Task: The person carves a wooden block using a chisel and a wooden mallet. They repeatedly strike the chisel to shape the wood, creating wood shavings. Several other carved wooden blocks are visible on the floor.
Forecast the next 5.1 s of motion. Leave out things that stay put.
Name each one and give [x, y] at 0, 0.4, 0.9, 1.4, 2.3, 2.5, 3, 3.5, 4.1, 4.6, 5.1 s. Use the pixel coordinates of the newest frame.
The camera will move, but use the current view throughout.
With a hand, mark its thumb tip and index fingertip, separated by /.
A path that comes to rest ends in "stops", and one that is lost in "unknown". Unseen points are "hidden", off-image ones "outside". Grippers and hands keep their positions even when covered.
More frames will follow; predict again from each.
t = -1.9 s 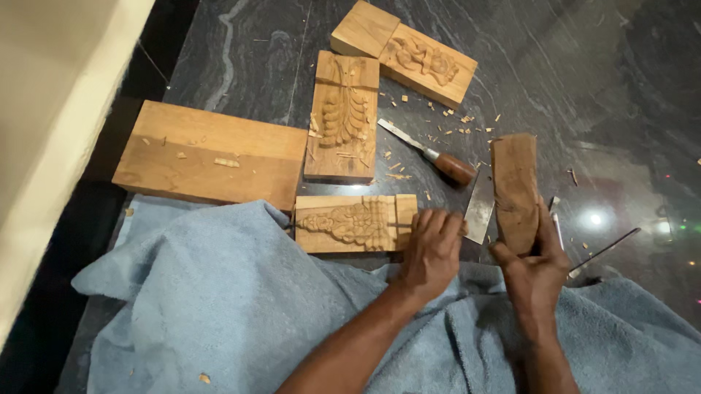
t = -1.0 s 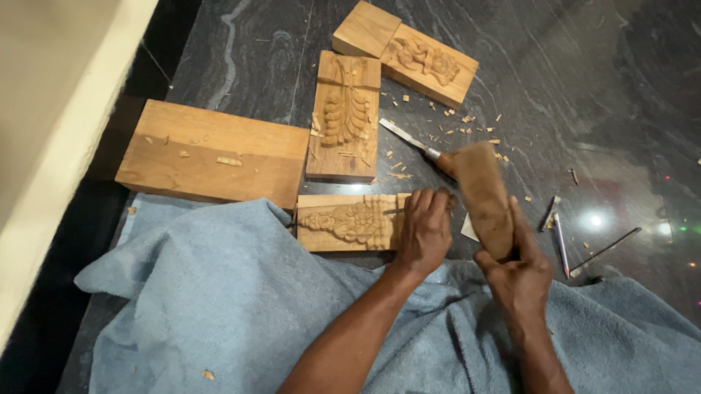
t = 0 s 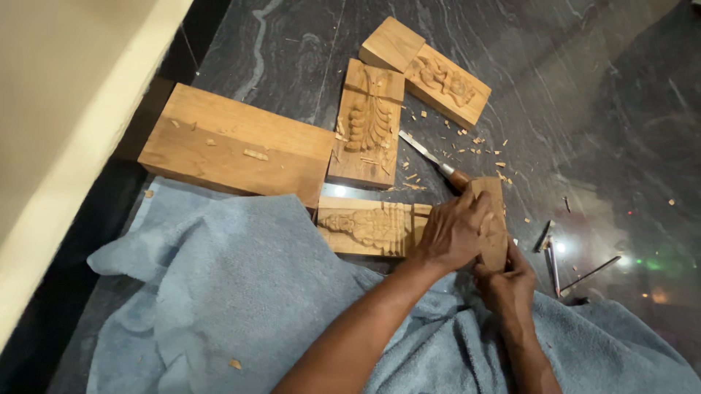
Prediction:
wooden club mallet: [492, 224] [485, 218] [481, 215] [480, 214] [494, 209] [497, 202] [486, 202] [508, 202] [465, 204] [520, 205] [497, 207]
small chisel with a stubby brown handle: [480, 224] [469, 211] [462, 212] [458, 209] [453, 209] [453, 210] [451, 205] [456, 209] hidden hidden hidden
left hand: [496, 217]/[486, 203] [479, 204]/[466, 198] [479, 205]/[460, 216] [472, 195]/[457, 204] [465, 202]/[460, 198] [462, 200]/[462, 194] [456, 198]/[457, 194] [460, 203]/[462, 192] [451, 200]/[451, 193] [468, 206]/[462, 209] [438, 175]/[440, 177]
right hand: [476, 262]/[490, 231] [477, 262]/[495, 226] [473, 262]/[494, 225] [473, 261]/[493, 224] [480, 254]/[516, 218] [488, 251]/[532, 210] [482, 248]/[529, 205] [493, 249]/[547, 206] [475, 259]/[509, 210] [500, 252]/[544, 214] [484, 257]/[522, 216]

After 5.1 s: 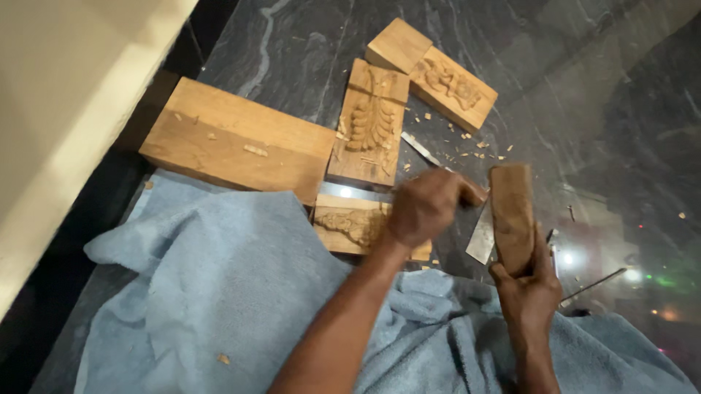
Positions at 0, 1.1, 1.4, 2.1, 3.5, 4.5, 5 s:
wooden club mallet: [513, 217] [510, 257] [510, 257] [454, 246] [460, 253] stops
small chisel with a stubby brown handle: hidden [353, 120] [325, 125] stops
wide flat steel blade with a hole: [482, 232] [540, 222] [610, 202] [473, 206] [445, 192] [436, 189] [432, 188]
left hand: [453, 179]/[454, 182] [368, 149]/[375, 116] [504, 223]/[492, 213] [490, 232]/[494, 183] [476, 219]/[473, 197] [471, 215]/[466, 196] [473, 213]/[467, 195]
right hand: [494, 265]/[536, 227] [483, 225]/[507, 224] [506, 222]/[518, 212] [464, 271]/[482, 266] [448, 266]/[469, 257] [443, 267]/[467, 253] [443, 269]/[467, 255]

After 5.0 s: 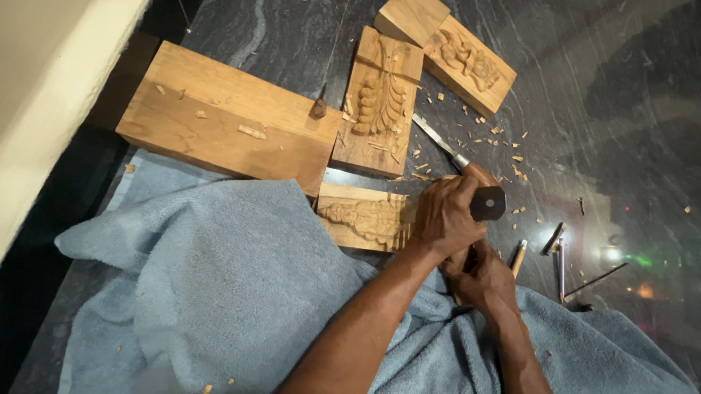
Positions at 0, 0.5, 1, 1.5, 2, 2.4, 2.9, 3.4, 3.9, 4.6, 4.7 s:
wooden club mallet: [460, 250] [461, 248] [461, 249] [470, 243] [531, 198] [526, 199] [601, 228] [491, 189] [482, 190] stops
wide flat steel blade with a hole: [476, 205] [477, 203] [477, 205] [474, 202] [473, 201] [471, 199] [502, 216] [502, 213] [487, 211] [482, 205] [480, 210]
left hand: [481, 210]/[477, 191] [480, 209]/[477, 189] [480, 212]/[476, 192] [477, 206]/[473, 187] [479, 202]/[483, 185] [476, 200]/[474, 183] [511, 225]/[503, 205] [500, 225]/[500, 186] [488, 223]/[482, 194] [486, 216]/[479, 177] [485, 219]/[480, 177]
right hand: [443, 266]/[468, 251] [442, 264]/[466, 249] [443, 265]/[466, 249] [452, 260]/[465, 248] [527, 251]/[574, 216] [530, 248]/[580, 217] [529, 262]/[560, 256] [467, 232]/[456, 231] [460, 235]/[454, 239] stops

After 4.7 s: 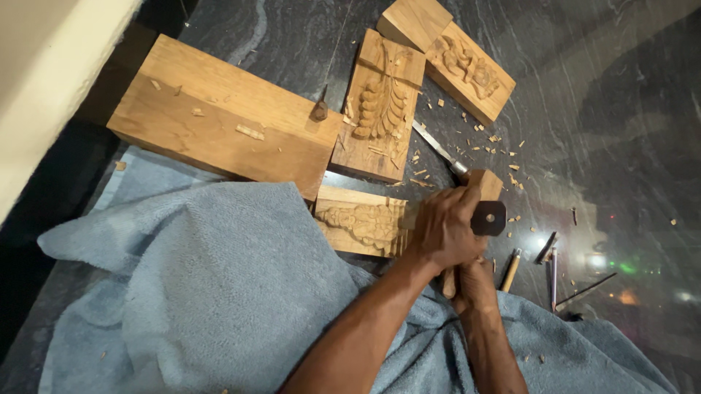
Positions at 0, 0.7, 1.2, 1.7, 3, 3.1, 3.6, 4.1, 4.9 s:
wooden club mallet: [479, 194] [503, 221] [592, 223] [586, 235] [532, 208] [582, 209] [633, 224] [623, 222] [530, 216]
wide flat steel blade with a hole: [479, 219] [472, 211] [472, 202] [482, 220] [472, 211] stops
left hand: [483, 228]/[479, 185] [483, 212]/[478, 193] [488, 201]/[483, 192] [487, 220]/[487, 203] [480, 206]/[483, 194] [480, 206]/[483, 196] [480, 217]/[486, 196] [476, 215]/[473, 203] [477, 215]/[478, 200]
right hand: [456, 245]/[451, 242] [466, 247]/[470, 245] [514, 255]/[543, 246] [511, 255]/[533, 251] [519, 254]/[568, 228] [530, 249]/[590, 230] [547, 244]/[578, 253] [530, 256]/[578, 242] [507, 261]/[557, 235]

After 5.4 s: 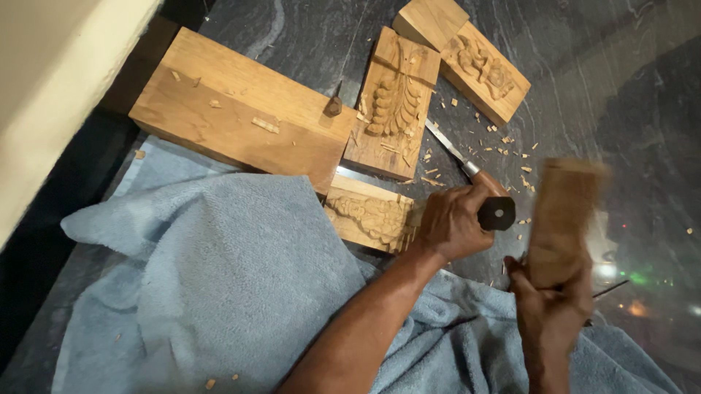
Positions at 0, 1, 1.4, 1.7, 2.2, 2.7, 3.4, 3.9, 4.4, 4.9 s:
wooden club mallet: [564, 223] [636, 251] [627, 243] [621, 242] [627, 240] [622, 242] [619, 238] [545, 221] [490, 234] [478, 237]
wide flat steel blade with a hole: [486, 214] [508, 234] [489, 213] [488, 214] [482, 224] [484, 221] [480, 210] [480, 209] [420, 122] [408, 142]
left hand: [489, 217]/[488, 203] [517, 235]/[504, 218] [496, 216]/[496, 194] [494, 213]/[494, 198] [492, 222]/[489, 208] [490, 225]/[488, 208] [491, 210]/[490, 197] [487, 210]/[491, 192] [432, 118]/[446, 115] [417, 137]/[417, 112]
right hand: [518, 264]/[572, 244] [554, 267]/[603, 267] [542, 267]/[597, 269] [536, 266]/[588, 268] [537, 266]/[594, 271] [536, 268]/[588, 271] [532, 264]/[591, 268] [524, 260]/[583, 240] [473, 280]/[497, 256] [460, 280]/[497, 257]

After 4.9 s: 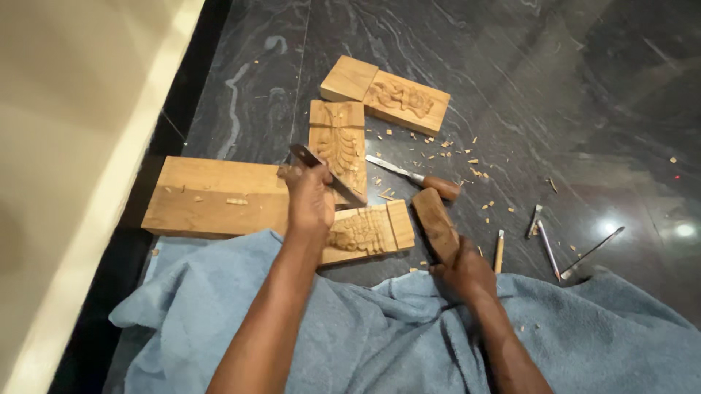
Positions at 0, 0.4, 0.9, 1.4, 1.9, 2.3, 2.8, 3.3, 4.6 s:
wooden club mallet: [436, 225] [433, 227] [429, 227] [430, 228] [429, 229] [427, 228] [426, 228] [426, 228] [478, 150]
wide flat steel blade with a hole: [326, 175] [350, 189] [370, 188] [386, 181] [389, 185] [389, 186] [389, 188] stops
left hand: [331, 169]/[323, 152] [371, 192]/[363, 176] [388, 211]/[374, 198] [401, 203]/[392, 188] [401, 208]/[391, 191] [401, 209]/[390, 195] [399, 212]/[396, 189] [399, 215]/[395, 195] [399, 212]/[391, 199]
right hand: [434, 267]/[462, 236] [431, 269]/[459, 238] [430, 270]/[456, 237] [427, 271]/[452, 237] [426, 271]/[452, 238] [425, 270]/[451, 236] [423, 271]/[450, 238] [423, 271]/[450, 236] [445, 201]/[508, 149]

